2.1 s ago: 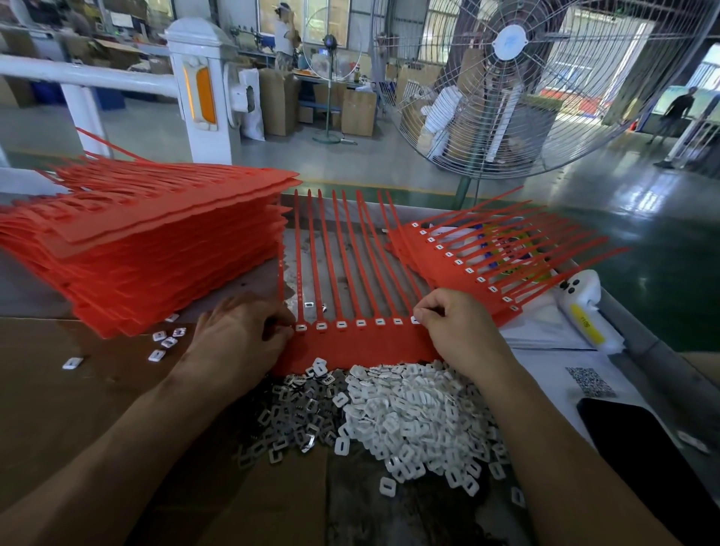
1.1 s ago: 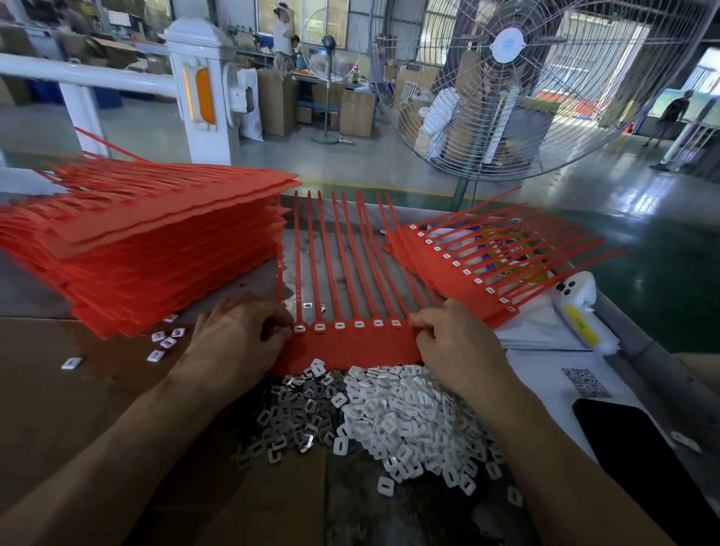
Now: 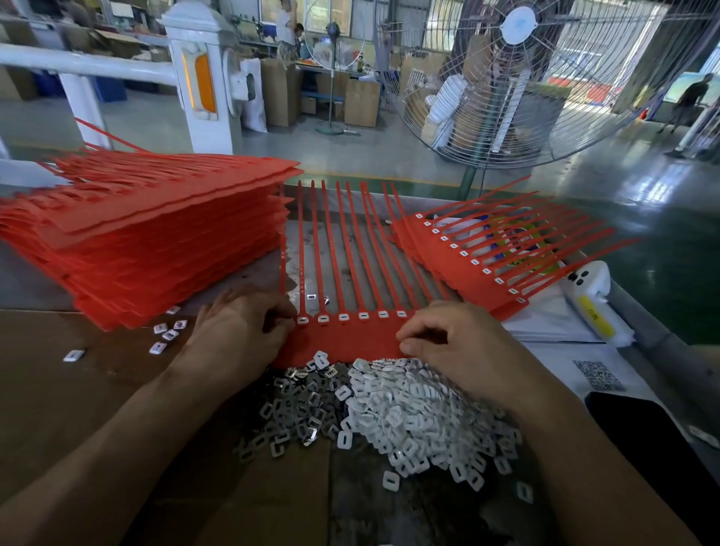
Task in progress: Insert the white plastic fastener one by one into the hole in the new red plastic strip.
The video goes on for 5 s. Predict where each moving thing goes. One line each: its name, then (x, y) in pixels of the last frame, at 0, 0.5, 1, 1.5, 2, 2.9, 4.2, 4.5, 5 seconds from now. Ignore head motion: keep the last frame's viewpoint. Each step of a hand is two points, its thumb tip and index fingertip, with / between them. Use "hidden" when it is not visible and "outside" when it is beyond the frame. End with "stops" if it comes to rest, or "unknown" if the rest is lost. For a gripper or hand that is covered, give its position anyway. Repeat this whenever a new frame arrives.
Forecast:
white plastic fastener: hidden hidden hidden (359, 359) (442, 308) (438, 313) hidden hidden (437, 313)
right hand: (400, 344)/(394, 339) (396, 358)/(404, 362) (354, 369)/(355, 361) (358, 368)/(370, 365) (445, 300)/(439, 296) (459, 305)/(441, 297) (433, 311)/(425, 309) (379, 354)/(377, 349) (373, 366)/(373, 366)

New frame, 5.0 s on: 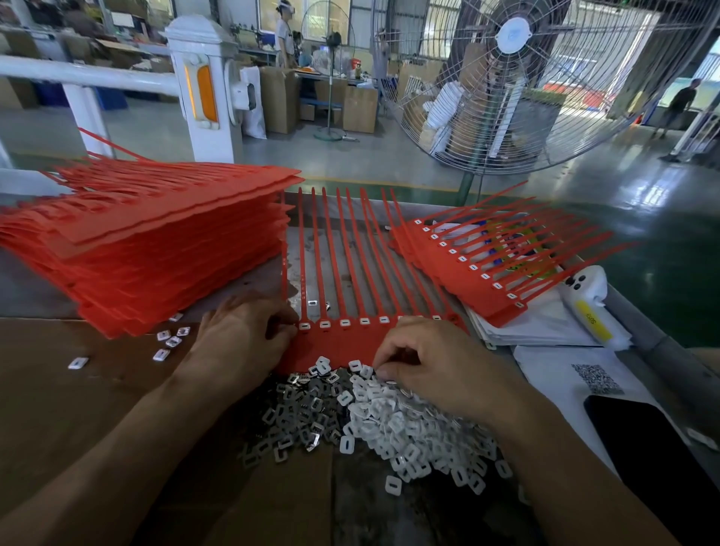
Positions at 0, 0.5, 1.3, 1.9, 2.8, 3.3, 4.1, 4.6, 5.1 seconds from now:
white plastic fastener: (367, 371) (368, 372) (437, 312) (460, 305) (455, 317) (455, 316) (455, 308) (455, 303) (458, 296)
right hand: (374, 371)/(374, 371) (363, 370)/(361, 368) (441, 305)/(433, 298) (465, 299)/(460, 302) (458, 302)/(456, 308) (459, 302)/(455, 308) (473, 323)/(456, 330) (463, 303)/(460, 289) (437, 306)/(433, 314)

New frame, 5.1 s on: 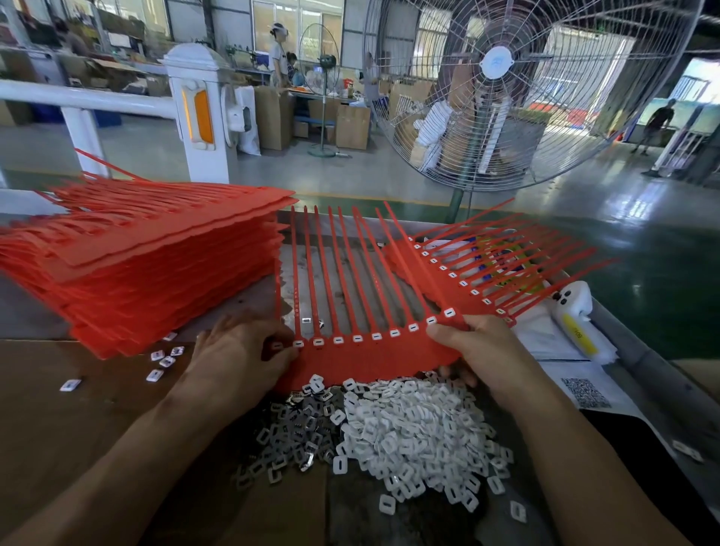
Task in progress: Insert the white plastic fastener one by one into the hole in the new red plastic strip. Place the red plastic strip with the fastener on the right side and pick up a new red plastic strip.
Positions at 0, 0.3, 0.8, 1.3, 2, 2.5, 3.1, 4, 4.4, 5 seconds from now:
red plastic seal strip: (362, 349) (366, 336) (371, 324) (415, 281) (453, 276) stops
red plastic seal strip: (167, 220) (167, 220) (167, 220) (167, 220) (167, 220) (167, 220) (171, 218) (190, 213) (199, 233) (216, 205)
white plastic fastener: (413, 328) (415, 305) (420, 298) (465, 278) hidden hidden hidden hidden hidden hidden
white plastic fastener: (431, 321) (434, 298) (440, 293) (486, 280) hidden hidden hidden hidden hidden hidden
white plastic fastener: (449, 313) (452, 291) (459, 287) (506, 282) (515, 303) stops
left hand: (300, 347)/(296, 334) (314, 353)/(297, 325) (329, 370)/(298, 302) (323, 354)/(301, 305) (317, 351)/(304, 318) (278, 280)/(254, 215) (243, 252)/(195, 203) (250, 246)/(242, 204) (283, 267)/(252, 214) (272, 263)/(274, 209)
right hand: (429, 323)/(426, 330) (436, 303)/(431, 308) (444, 296)/(435, 301) (487, 287)/(476, 292) (486, 299)/(462, 317) (426, 317)/(415, 335) (421, 321)/(411, 338) (420, 320)/(410, 337) (420, 321)/(411, 337) (427, 307)/(417, 325)

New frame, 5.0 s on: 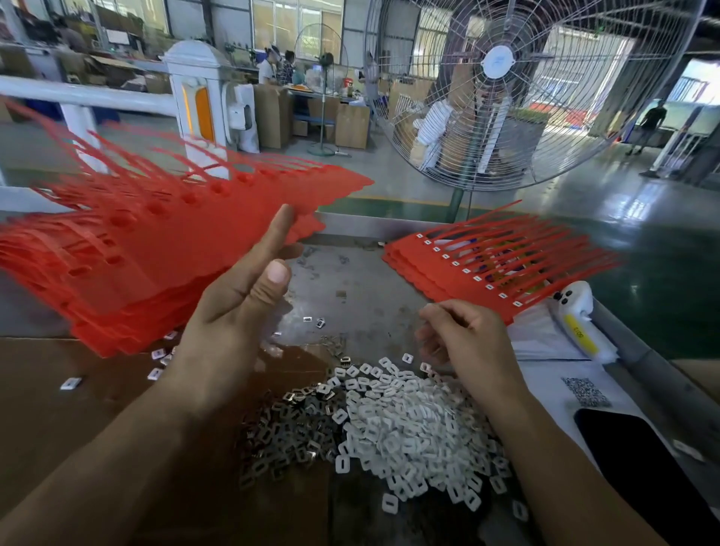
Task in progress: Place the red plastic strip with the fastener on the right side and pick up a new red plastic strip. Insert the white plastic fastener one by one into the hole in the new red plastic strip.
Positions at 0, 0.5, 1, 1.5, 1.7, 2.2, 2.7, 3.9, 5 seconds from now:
red plastic seal strip: (219, 203) (311, 233) (366, 278) (397, 275) (400, 272) (393, 296) (367, 317) (366, 327) (363, 330)
left hand: (277, 261)/(278, 207) (355, 317)/(380, 281) (350, 316)/(381, 288) (312, 305)/(315, 246) (306, 304)/(306, 236) (312, 319)/(322, 260) (285, 306)/(297, 259) (284, 320)/(293, 299) (282, 347)/(276, 334)
right hand: (429, 306)/(419, 324) (443, 279)/(409, 296) (452, 290)/(450, 274) (492, 283)/(496, 262) (498, 283)/(501, 263) (480, 303)/(483, 288) (453, 303)/(451, 289) (452, 324)/(451, 308) (303, 396)/(299, 371)

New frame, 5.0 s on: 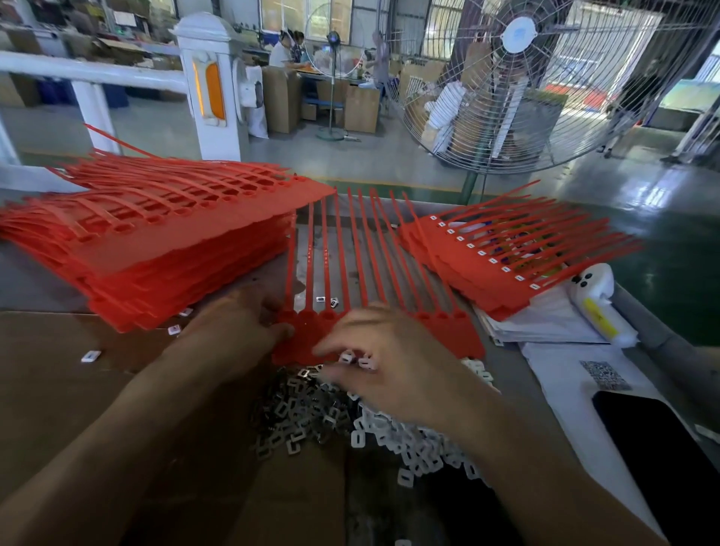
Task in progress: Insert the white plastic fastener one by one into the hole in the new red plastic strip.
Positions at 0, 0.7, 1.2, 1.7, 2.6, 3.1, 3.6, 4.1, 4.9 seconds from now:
red plastic seal strip: (377, 308) (382, 318) (371, 287) (371, 287) (371, 287) (371, 287) (379, 310) (380, 308) (377, 304)
small metal clip: hidden hidden (310, 346) (330, 314) (340, 304) (332, 312) hidden hidden hidden
left hand: (294, 326)/(288, 313) (294, 327)/(283, 315) (294, 306)/(294, 302) (318, 308)/(325, 305) (336, 310)/(340, 302) (320, 301)/(320, 295) (286, 315)/(287, 313) (283, 317)/(294, 313) (291, 292)/(303, 294)
right hand: (316, 372)/(312, 348) (310, 374)/(306, 375) (313, 337)/(307, 340) (339, 318)/(326, 307) (347, 302)/(337, 311) (343, 312)/(329, 318) (331, 356)/(324, 348) (327, 359)/(322, 350) (325, 345)/(317, 339)

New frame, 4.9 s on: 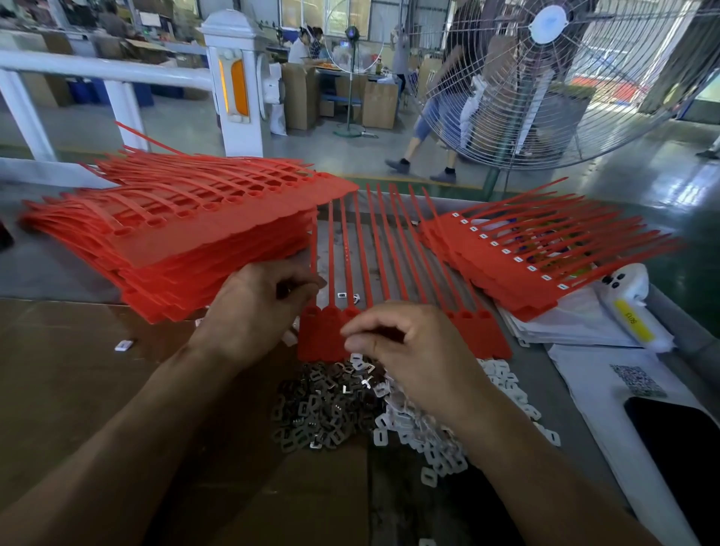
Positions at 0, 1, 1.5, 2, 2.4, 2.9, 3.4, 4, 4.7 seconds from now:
red plastic seal strip: (402, 301) (402, 301) (401, 299) (401, 300) (406, 316) (405, 318) (399, 283) stops
small metal clip: hidden hidden hidden hidden hidden (330, 389) (354, 322) (369, 312) (370, 304)
left hand: (314, 287)/(327, 289) (342, 294)/(341, 287) (333, 315)/(335, 308) (332, 320)/(338, 314) (328, 318)/(339, 313) (326, 316)/(339, 312) (335, 305)/(345, 299) (361, 315)/(373, 309) (369, 311)/(369, 303)
right hand: (349, 340)/(341, 334) (374, 305)/(370, 305) (369, 321)/(365, 327) (367, 322)/(363, 326) (329, 397)/(328, 368) (325, 389)/(329, 383) (362, 327)/(352, 318) (370, 314)/(367, 290) (379, 291)/(368, 307)

